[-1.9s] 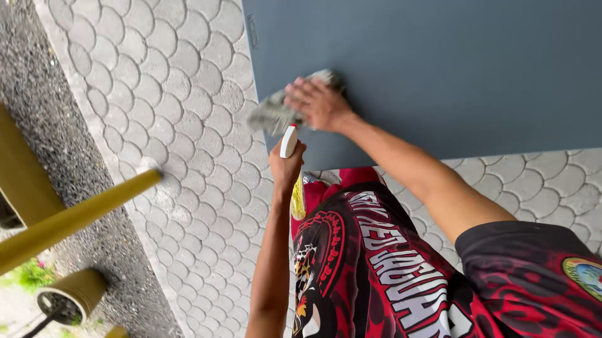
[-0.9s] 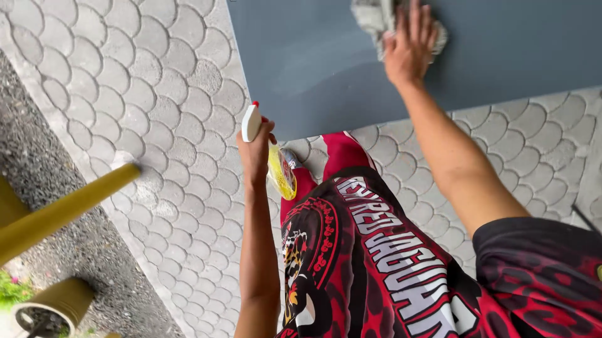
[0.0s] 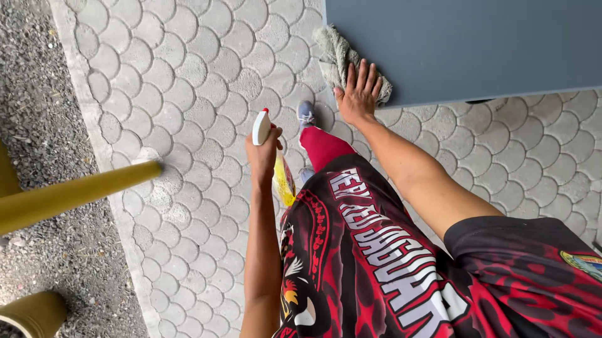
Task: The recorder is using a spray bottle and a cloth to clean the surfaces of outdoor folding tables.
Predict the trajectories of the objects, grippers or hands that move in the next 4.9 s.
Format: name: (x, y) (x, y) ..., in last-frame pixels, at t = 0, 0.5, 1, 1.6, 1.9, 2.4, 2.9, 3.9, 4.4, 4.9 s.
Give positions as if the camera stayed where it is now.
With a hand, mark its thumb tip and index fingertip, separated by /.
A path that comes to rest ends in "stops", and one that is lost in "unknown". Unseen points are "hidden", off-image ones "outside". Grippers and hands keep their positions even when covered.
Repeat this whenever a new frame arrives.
spray bottle with white head and yellow liquid: (262, 131) (262, 26) outside outside outside outside outside outside outside outside
gray cleaning cloth: (348, 66) outside outside (355, 1) outside outside outside outside outside outside
left hand: (278, 131)/(276, 129) (276, 31)/(272, 25) outside outside outside outside outside outside outside outside
right hand: (335, 87)/(353, 63) outside outside (333, 10)/(357, 6) (347, 6)/outside outside outside outside outside unknown

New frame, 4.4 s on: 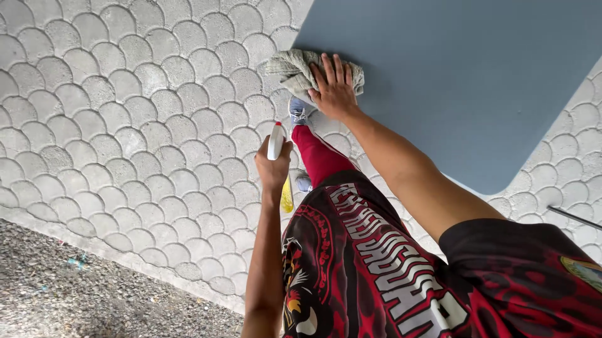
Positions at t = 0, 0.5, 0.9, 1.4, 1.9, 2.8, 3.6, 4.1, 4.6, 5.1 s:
spray bottle with white head and yellow liquid: (276, 145) (235, 74) (258, 34) (215, 4) outside outside outside outside outside outside
gray cleaning cloth: (314, 75) (312, 48) (309, 23) (338, 40) (331, 16) outside outside (436, 3) (434, 80) outside
left hand: (290, 145)/(283, 136) (250, 80)/(245, 74) (272, 44)/(268, 40) (226, 19)/(225, 12) outside outside outside outside outside outside

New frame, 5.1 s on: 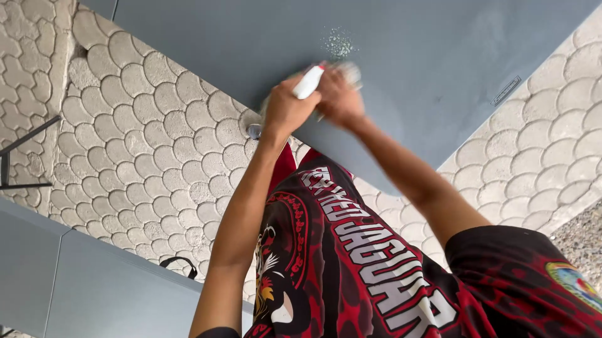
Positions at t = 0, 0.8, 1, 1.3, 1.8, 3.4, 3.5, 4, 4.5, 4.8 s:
spray bottle with white head and yellow liquid: (308, 84) (240, 98) (228, 95) (195, 90) (134, 58) (127, 99) (140, 108) (191, 119) (247, 109) (255, 83)
gray cleaning cloth: (329, 84) (254, 92) (282, 57) outside outside hidden outside (290, 29) (316, 77) (321, 71)
left hand: (314, 98)/(310, 96) (253, 103)/(253, 95) (243, 102)/(245, 99) (211, 95)/(213, 94) (153, 57)/(152, 59) (139, 100)/(140, 101) (151, 107)/(150, 106) (204, 124)/(205, 122) (259, 121)/(258, 115) (267, 102)/(265, 96)
right hand: (327, 93)/(322, 79) (258, 115)/(240, 89) (288, 66)/(273, 39) outside outside unknown

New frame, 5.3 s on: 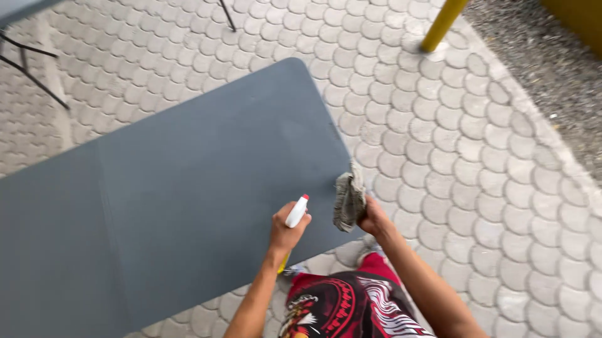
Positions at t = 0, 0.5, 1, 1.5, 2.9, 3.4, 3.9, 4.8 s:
spray bottle with white head and yellow liquid: (296, 213) (441, 171) (408, 120) (345, 16) outside outside outside outside
gray cleaning cloth: (349, 198) (456, 179) (463, 125) (402, 12) outside outside outside outside
left hand: (310, 220)/(307, 215) (457, 174)/(452, 170) (421, 118)/(418, 115) (354, 9)/(351, 7) outside outside outside outside
right hand: (359, 190)/(349, 194) (476, 166)/(455, 168) (468, 110)/(451, 110) outside/(389, 4) outside outside outside outside

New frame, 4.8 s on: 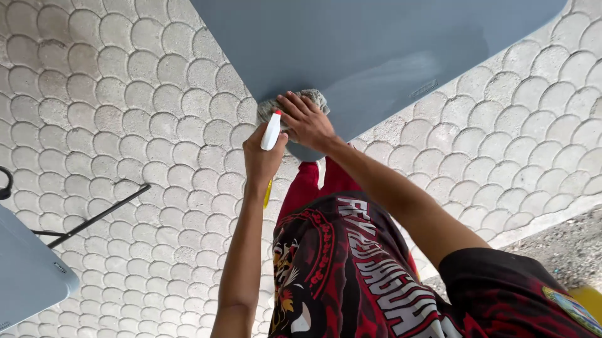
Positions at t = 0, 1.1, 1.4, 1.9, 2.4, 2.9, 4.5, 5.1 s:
spray bottle with white head and yellow liquid: (271, 133) (267, 124) (266, 137) (219, 185) (213, 133) (167, 60) outside outside
gray cleaning cloth: (293, 109) outside (372, 39) (352, 72) (275, 84) outside outside (221, 17)
left hand: (289, 138)/(283, 131) (282, 123)/(279, 120) (280, 137)/(278, 135) (234, 186)/(230, 180) (229, 134)/(226, 127) (183, 65)/(181, 56) (195, 0)/outside outside
right hand: (289, 129)/(277, 105) outside (354, 50)/(374, 27) (344, 96)/(360, 76) (273, 96)/(272, 67) (207, 7)/outside outside (190, 20)/(196, 21)

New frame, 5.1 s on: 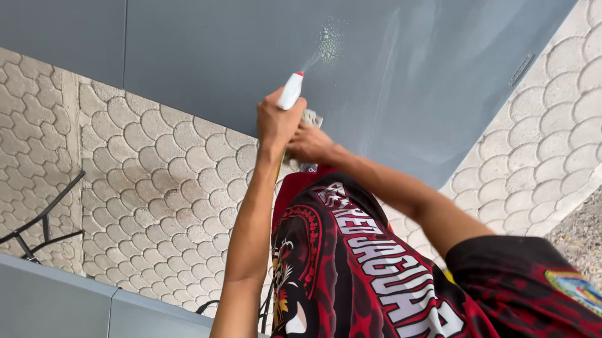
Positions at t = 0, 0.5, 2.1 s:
spray bottle with white head and yellow liquid: (291, 93) (229, 153) (222, 175)
gray cleaning cloth: (303, 130) hidden (240, 53)
left hand: (300, 105)/(297, 103) (245, 154)/(247, 153) (240, 171)/(237, 170)

